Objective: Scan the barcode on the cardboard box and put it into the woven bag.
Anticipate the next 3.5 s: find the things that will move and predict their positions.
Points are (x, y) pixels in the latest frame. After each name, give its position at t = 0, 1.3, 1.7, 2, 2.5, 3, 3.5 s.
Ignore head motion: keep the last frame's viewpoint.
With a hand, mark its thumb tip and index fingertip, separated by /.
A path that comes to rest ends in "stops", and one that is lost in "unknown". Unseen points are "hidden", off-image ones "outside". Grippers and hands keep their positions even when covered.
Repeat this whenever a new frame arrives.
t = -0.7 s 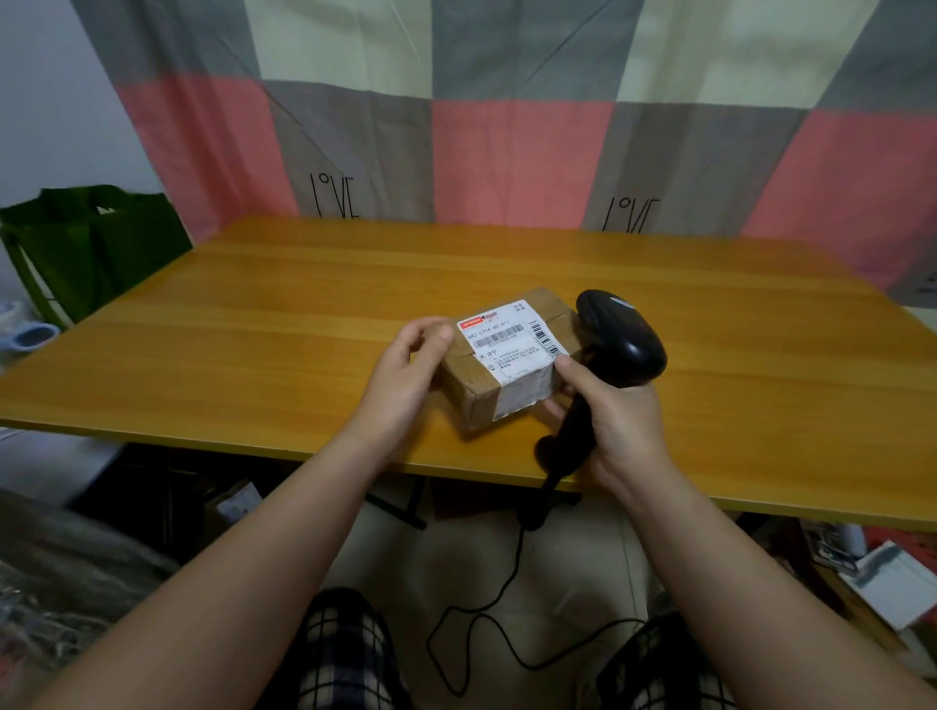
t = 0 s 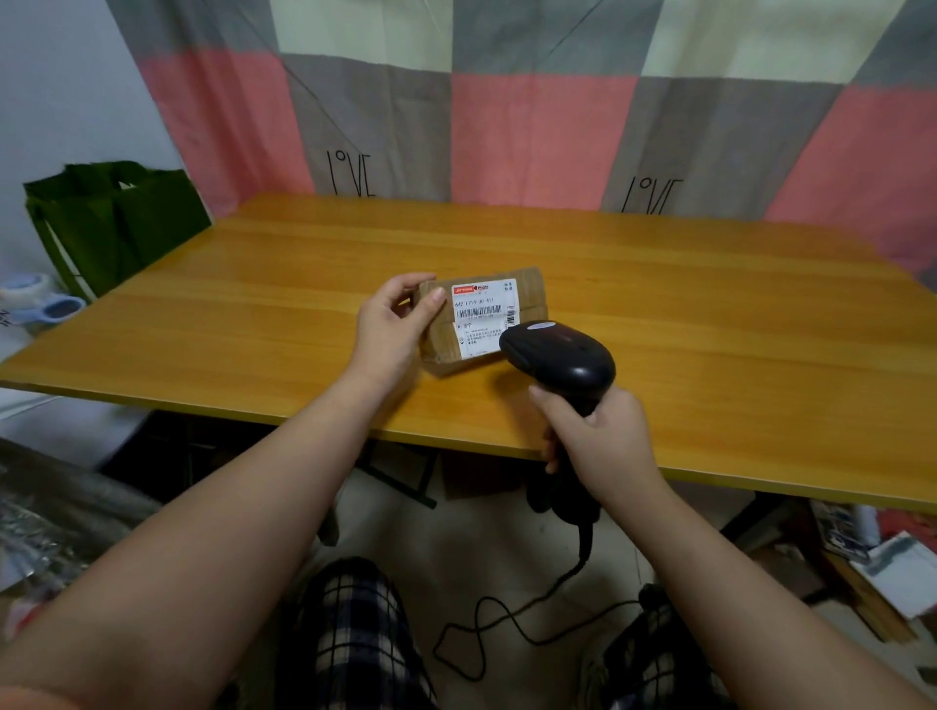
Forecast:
small cardboard box with white shipping label: (480, 318) outside outside outside outside outside hidden
black handheld barcode scanner: (565, 395) (124, 572) (179, 505) (211, 537) (188, 556) (517, 353) (670, 327)
large gray-green woven bag: (66, 534) (66, 534) (66, 534) outside outside outside hidden
left hand: (438, 293)/(433, 275) outside outside (178, 677)/(150, 649) outside (358, 360)/(345, 357) (553, 303)/(545, 295)
right hand: (531, 390)/(540, 404) (72, 644)/(129, 581) (177, 551)/(165, 525) (186, 577)/(185, 550) (121, 602)/(144, 562) (482, 322)/(496, 349) (646, 307)/(694, 306)

